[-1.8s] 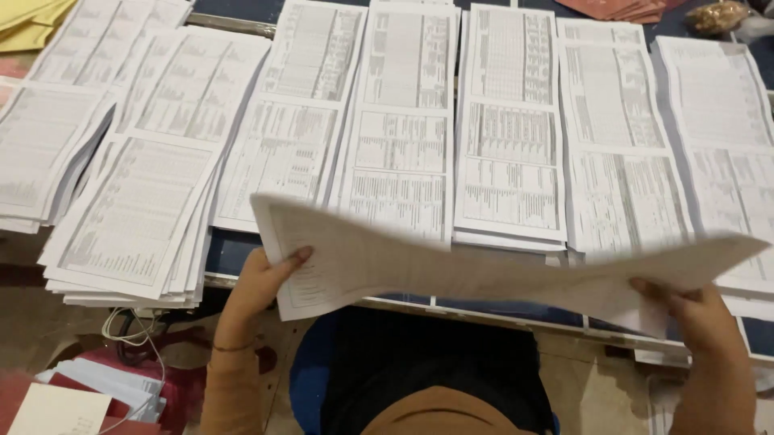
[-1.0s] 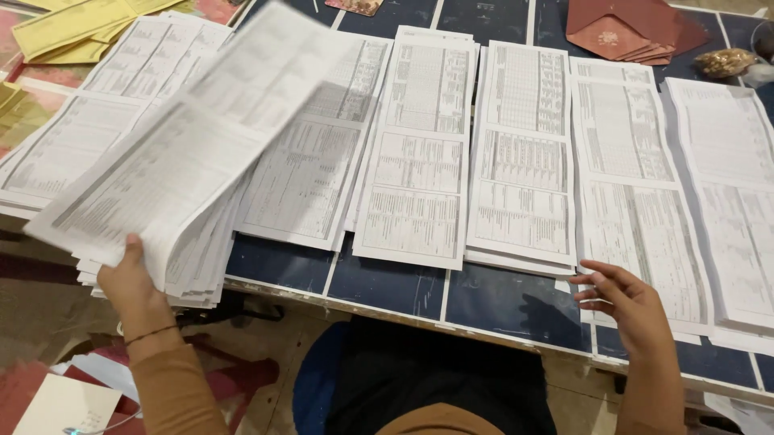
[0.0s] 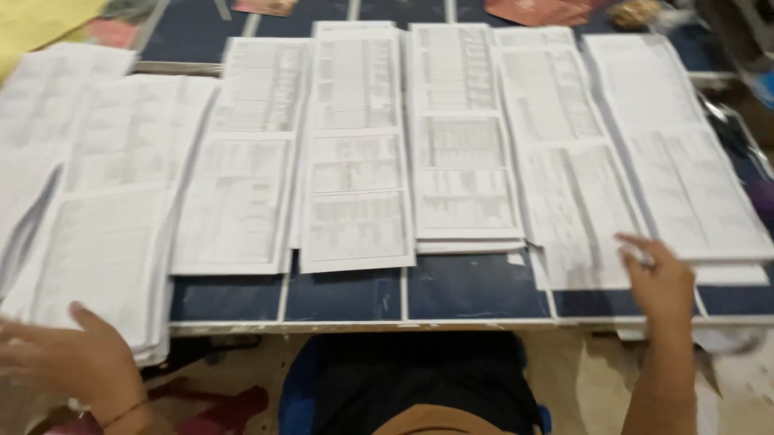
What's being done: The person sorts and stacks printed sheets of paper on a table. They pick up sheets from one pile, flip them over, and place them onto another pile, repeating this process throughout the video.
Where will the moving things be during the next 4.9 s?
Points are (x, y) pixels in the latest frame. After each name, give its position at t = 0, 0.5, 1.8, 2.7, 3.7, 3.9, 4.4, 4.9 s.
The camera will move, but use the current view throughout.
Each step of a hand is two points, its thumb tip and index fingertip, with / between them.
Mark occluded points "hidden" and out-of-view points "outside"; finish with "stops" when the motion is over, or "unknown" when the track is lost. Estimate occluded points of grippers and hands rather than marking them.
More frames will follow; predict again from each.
set of printed sheets: (665, 133) (682, 133) (693, 147) (593, 155) (597, 155) (599, 155) stops
left hand: (80, 302)/(13, 319) (561, 300)/(583, 271) (581, 266)/(580, 253) (560, 265)/(557, 263) (572, 268)/(573, 258) (571, 267)/(573, 257) (560, 262)/(568, 253) (555, 261)/(566, 255)
right hand: (624, 252)/(620, 238) (732, 289)/(712, 236) (726, 241)/(722, 239) (621, 255)/(626, 258) (598, 267)/(601, 267) (601, 266)/(603, 267) (610, 264)/(614, 268) (603, 269)/(617, 272)

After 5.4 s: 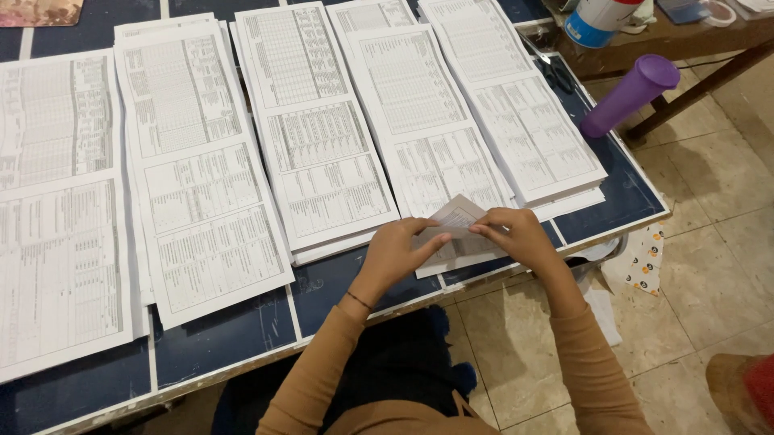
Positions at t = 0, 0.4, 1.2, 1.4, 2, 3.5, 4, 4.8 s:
set of printed sheets: (435, 130) (421, 135) (382, 117) (340, 124) (317, 146) (197, 175) (211, 174) (208, 156)
left hand: (449, 240)/(438, 228) (443, 238)/(448, 227) (356, 242)/(363, 221) (356, 250)/(367, 237) (269, 265)/(268, 252) (131, 314)/(129, 291) (121, 373)/(88, 315) (32, 403)/(51, 338)
right hand: (472, 228)/(473, 230) (468, 235)/(470, 195) (430, 168)/(415, 155) (391, 193)/(370, 182) (397, 220)/(375, 212) (259, 276)/(238, 272) (298, 253)/(298, 240) (290, 174)/(307, 192)

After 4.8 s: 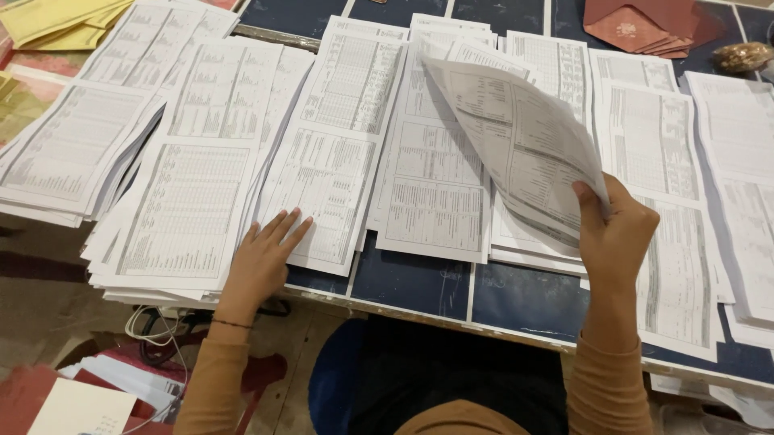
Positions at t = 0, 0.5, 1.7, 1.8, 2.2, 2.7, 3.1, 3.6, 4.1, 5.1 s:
set of printed sheets: (514, 139) (471, 122) (386, 227) (405, 245) (494, 264) (499, 256) (492, 291) (496, 311) (485, 299) (503, 266)
left hand: (271, 259)/(308, 220) (330, 265)/(339, 254) (430, 268)/(432, 262) (372, 239)/(378, 230) (291, 235)/(324, 234) (340, 234)/(348, 238) (349, 269)/(335, 259) (352, 261)/(340, 248) (356, 261)/(345, 257) (348, 268)/(338, 260)
right hand: (583, 181)/(583, 202) (533, 194)/(520, 178) (508, 292)/(481, 292) (560, 317)/(534, 307) (653, 307)/(688, 271) (676, 306)/(686, 289) (676, 322)/(674, 311) (669, 317)/(676, 309) (652, 308)/(647, 295) (696, 316)/(708, 298)

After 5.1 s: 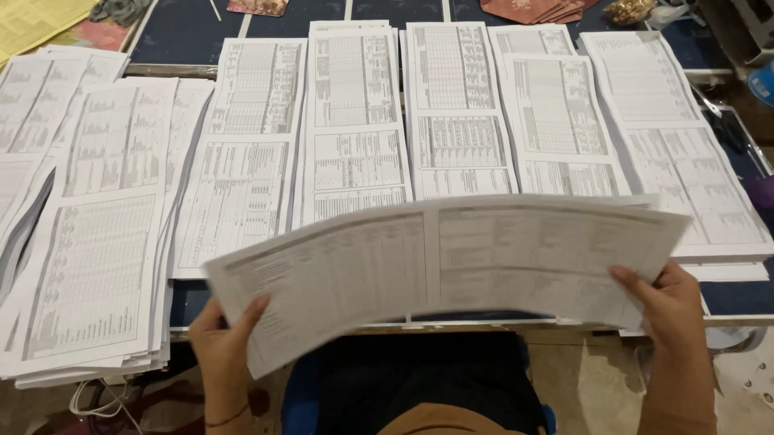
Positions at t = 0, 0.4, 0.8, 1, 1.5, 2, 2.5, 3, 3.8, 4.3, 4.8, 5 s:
set of printed sheets: (435, 260) (449, 281) (467, 304) (468, 285) (307, 200) (89, 224) (101, 208) (118, 191) stops
set of printed sheets: (668, 128) (668, 128) (668, 128) (668, 128) (668, 128) (668, 128) (668, 128) (668, 128) (690, 140) (695, 143) (669, 145) (647, 155)
left hand: (267, 302)/(258, 294) (281, 306)/(283, 293) (292, 309)/(293, 300) (286, 299)/(292, 299) (172, 254)/(174, 262) (41, 318)/(40, 341) (51, 326)/(45, 331) (12, 336)/(14, 358) (567, 311)/(575, 280) (571, 272)/(572, 273) (587, 270)/(587, 269) (594, 270)/(592, 263)
right hand: (615, 272)/(625, 251) (591, 283)/(599, 274) (597, 290)/(623, 272) (604, 279)/(610, 269) (551, 236)/(536, 222) (544, 264)/(529, 257) (536, 267)/(523, 261) (551, 263)/(546, 289) (719, 272)/(714, 237) (751, 232)/(757, 234) (664, 237)/(666, 234) (647, 248)/(654, 246)

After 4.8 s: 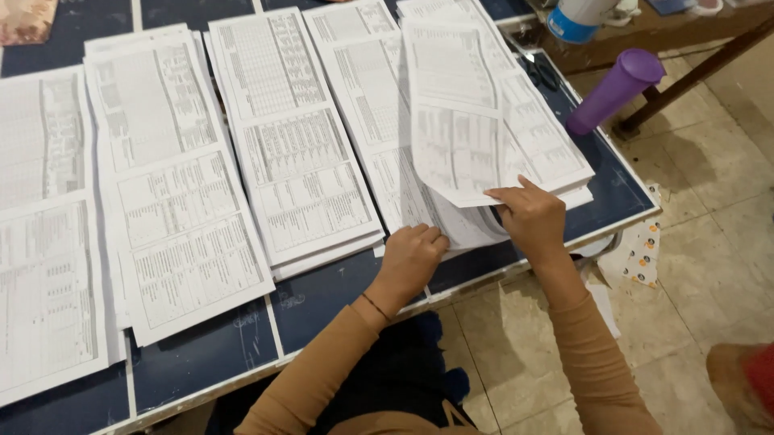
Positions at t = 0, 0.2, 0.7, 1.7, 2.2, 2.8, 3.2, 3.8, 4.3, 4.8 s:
set of printed sheets: (457, 115) (437, 132) (389, 163) (374, 148) (296, 170) (236, 196) (286, 175) (100, 189) outside (30, 243)
left hand: (441, 246)/(440, 245) (444, 246)/(439, 240) (414, 237)/(413, 206) (314, 241)/(317, 231) (332, 272)/(339, 266) (319, 299)/(320, 290) (223, 337)/(204, 292) (189, 321)/(191, 295) (159, 325)/(169, 310) (41, 366)/(17, 343)
right hand: (492, 197)/(492, 194) (479, 213)/(483, 209) (473, 242)/(478, 229) (447, 161)/(457, 152) (350, 242)/(336, 236) (368, 268)/(344, 264) (384, 192)/(393, 180) (221, 238)/(196, 229) (189, 312)/(169, 299) (239, 296)/(212, 293)

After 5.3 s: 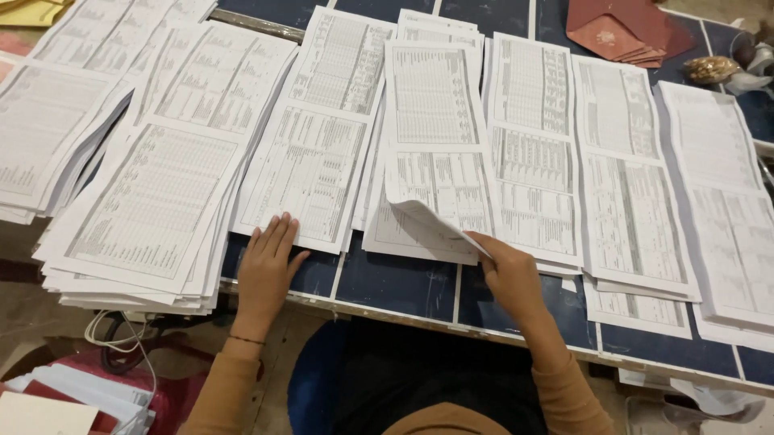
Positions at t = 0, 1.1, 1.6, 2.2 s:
set of printed sheets: (435, 150) (429, 114) (323, 181) (313, 212)
left hand: (309, 251)/(298, 221) (346, 269)/(351, 263) (367, 324)/(382, 311) (362, 314)/(370, 306)
right hand: (481, 249)/(469, 237) (469, 200)/(456, 184) (393, 249)/(373, 238) (396, 334)/(376, 305)

